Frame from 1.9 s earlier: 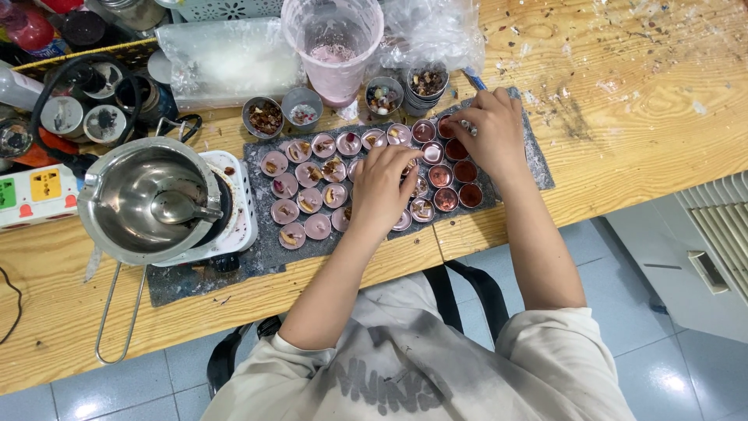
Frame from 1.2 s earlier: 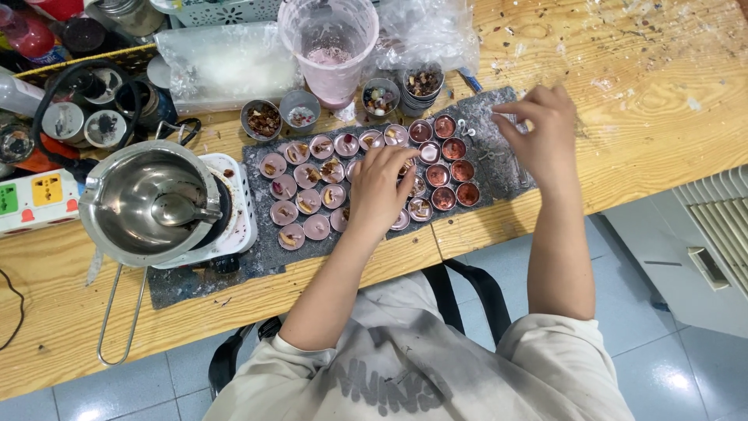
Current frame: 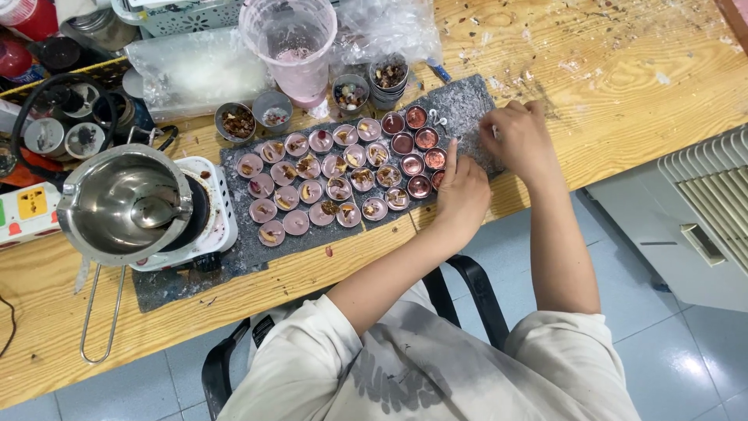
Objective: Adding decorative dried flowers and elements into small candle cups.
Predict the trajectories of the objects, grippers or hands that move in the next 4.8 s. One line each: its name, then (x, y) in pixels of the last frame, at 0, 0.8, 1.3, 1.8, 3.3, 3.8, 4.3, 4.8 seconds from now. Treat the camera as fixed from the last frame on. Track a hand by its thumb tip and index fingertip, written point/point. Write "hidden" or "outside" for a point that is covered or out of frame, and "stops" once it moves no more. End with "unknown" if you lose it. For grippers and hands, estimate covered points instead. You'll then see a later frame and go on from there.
left hand: (471, 185)/(463, 173) (412, 164)/(408, 153) (407, 167)/(403, 142) (407, 169)/(411, 151) (410, 171)/(412, 152) (412, 172)/(410, 162) (413, 174)/(411, 162) (411, 176)/(407, 151)
right hand: (483, 131)/(487, 129) (420, 168)/(422, 158) (419, 162)/(424, 154) (422, 165)/(427, 157) stops

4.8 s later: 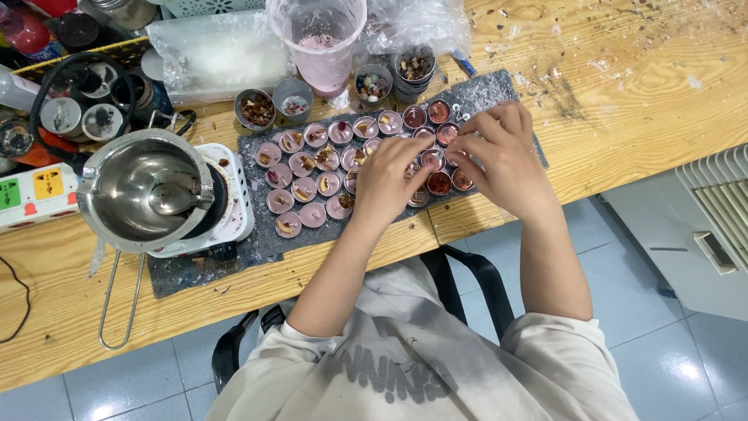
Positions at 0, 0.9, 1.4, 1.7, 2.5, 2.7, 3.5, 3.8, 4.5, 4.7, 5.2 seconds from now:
left hand: (435, 168)/(432, 142) (408, 156)/(410, 137) (410, 157)/(410, 137) (414, 158)/(414, 138) (503, 189)/(486, 174) (517, 187)/(494, 163) (426, 174)/(428, 168) (418, 181)/(418, 175) (415, 187)/(418, 172) (415, 187)/(417, 177) (423, 181)/(427, 168)
right hand: (449, 162)/(454, 152) (428, 135)/(429, 128) (431, 136)/(433, 124) (500, 113)/(507, 110) (486, 136)/(491, 130) (498, 125)/(501, 124) (434, 183)/(437, 164) (425, 194)/(432, 180) (429, 191)/(437, 181) (428, 193)/(438, 183) (434, 181)/(438, 170)

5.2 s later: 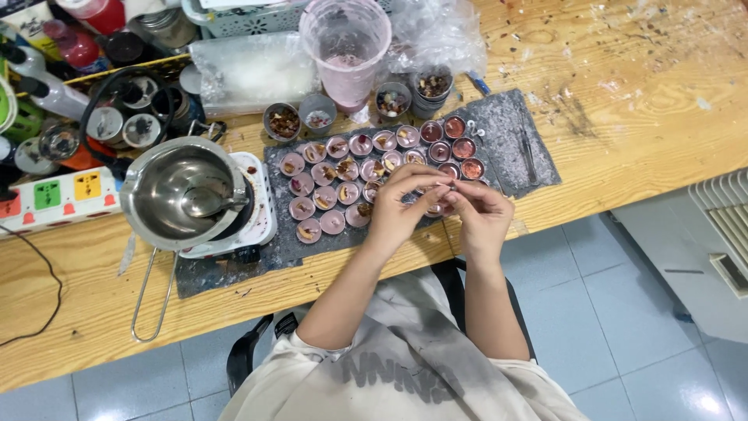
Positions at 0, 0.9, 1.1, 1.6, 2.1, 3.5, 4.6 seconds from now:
small metal cup of brown dried flowers: (282, 120) (282, 120) (282, 120) (282, 120) (282, 120) (282, 120) (324, 179)
left hand: (443, 193)/(447, 180) (432, 188)/(434, 178) (435, 190)/(438, 178) (449, 185)/(450, 170) (435, 179)/(441, 164) (388, 203)/(379, 185) (303, 197)/(334, 172)
right hand: (452, 194)/(457, 183) (439, 190)/(442, 179) (444, 189)/(445, 178) (458, 182)/(464, 172) (461, 175)/(461, 167) (358, 159)/(352, 134) (320, 212)/(306, 158)

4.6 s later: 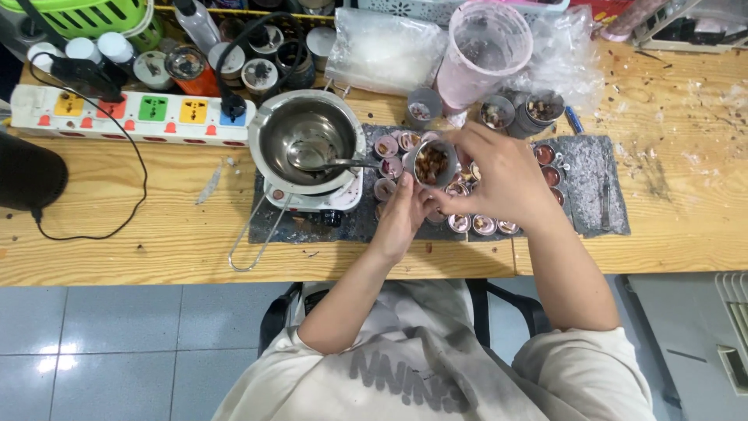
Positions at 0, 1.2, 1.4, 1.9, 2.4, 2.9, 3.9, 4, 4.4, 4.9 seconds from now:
small metal cup of brown dried flowers: (432, 164) (450, 188) (436, 205) (438, 209) (434, 209) (436, 211) (436, 210) (436, 210) (433, 210) (404, 235)
metal tweezers: (605, 201) (626, 196) (649, 207) (575, 253) (499, 255) (493, 246) (503, 226) (501, 230) (502, 228) (517, 217)
left hand: (405, 175)/(435, 161) (435, 168)/(469, 181) (418, 190)/(452, 198) (419, 206)/(437, 183) (418, 206)/(432, 183) (415, 202)/(438, 185) (412, 201)/(436, 184) (413, 202)/(436, 184) (407, 204)/(431, 186) (376, 229)/(412, 221)
right hand: (434, 192)/(441, 138) (612, 208)/(629, 204) (632, 208)/(635, 210) (537, 268)/(555, 228) (484, 253)/(484, 234) (471, 249)/(479, 232) (504, 220)/(506, 218) (500, 222)/(505, 220) (502, 223)/(505, 218) (519, 208)/(521, 207)

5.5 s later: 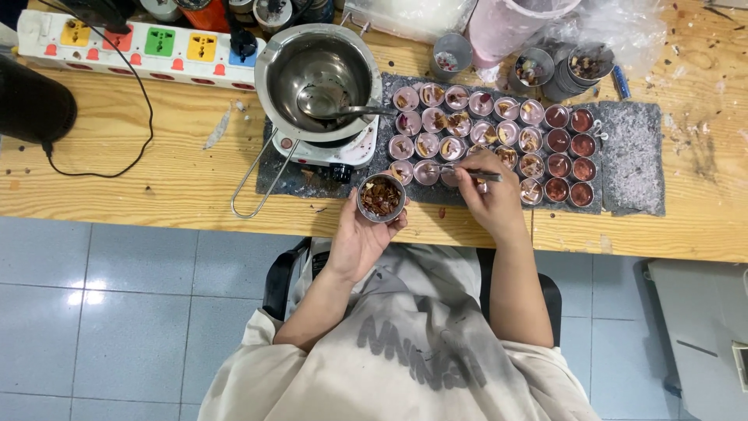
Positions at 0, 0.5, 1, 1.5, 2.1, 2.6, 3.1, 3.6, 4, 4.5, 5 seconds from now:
small metal cup of brown dried flowers: (381, 198) (382, 196) (383, 194) (391, 181) (386, 181) (387, 179) (389, 175) (389, 175) (393, 176) (410, 185) (411, 184)
metal tweezers: (465, 171) (481, 171) (475, 171) (469, 179) (478, 171) (471, 171) (468, 171) (466, 168) (497, 177) (470, 203) (475, 208)
left hand: (351, 189)/(390, 183) (353, 189)/(391, 181) (355, 187)/(393, 177) (363, 176)/(407, 167) (358, 180)/(396, 164) (358, 178)/(399, 167) (361, 173)/(401, 165) (360, 174)/(401, 166) (363, 173)/(405, 163) (382, 180)/(407, 158) (383, 180)/(408, 158)
right hand: (457, 170)/(462, 166) (468, 168)/(470, 165) (464, 171)/(466, 168) (459, 179)/(463, 175) (475, 168)/(482, 168) (467, 166)/(473, 167) (462, 167)/(470, 167) (461, 164)/(469, 165) (489, 172)/(494, 169) (457, 197)/(467, 197) (463, 200)/(472, 202)

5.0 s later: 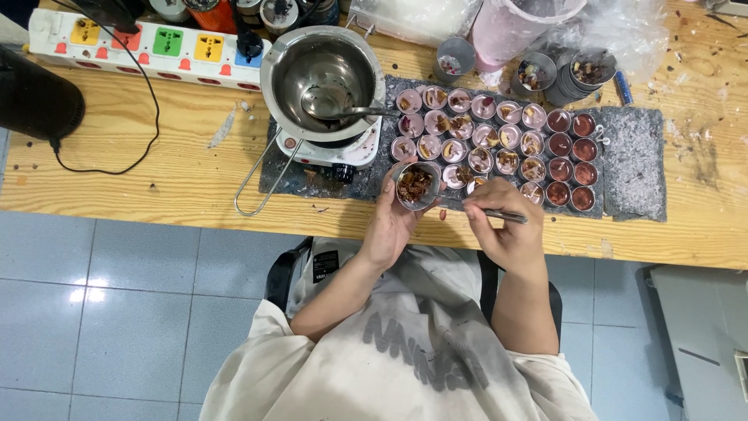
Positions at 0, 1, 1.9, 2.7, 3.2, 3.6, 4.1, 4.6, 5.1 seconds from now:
small metal cup of brown dried flowers: (416, 185) (408, 185) (395, 185) (392, 185) stops
metal tweezers: (479, 209) (494, 190) (506, 177) (506, 193) (464, 175) stops
left hand: (388, 180)/(413, 159) (381, 181)/(407, 161) (366, 184)/(392, 162) (364, 184)/(392, 163) stops
right hand: (468, 202)/(477, 204) (497, 182)/(501, 183) (505, 168)/(514, 167) (486, 187)/(501, 181) (454, 173)/(463, 164) (451, 173)/(462, 166) (452, 174)/(463, 166) (446, 176)/(457, 169) (452, 175)/(460, 169)

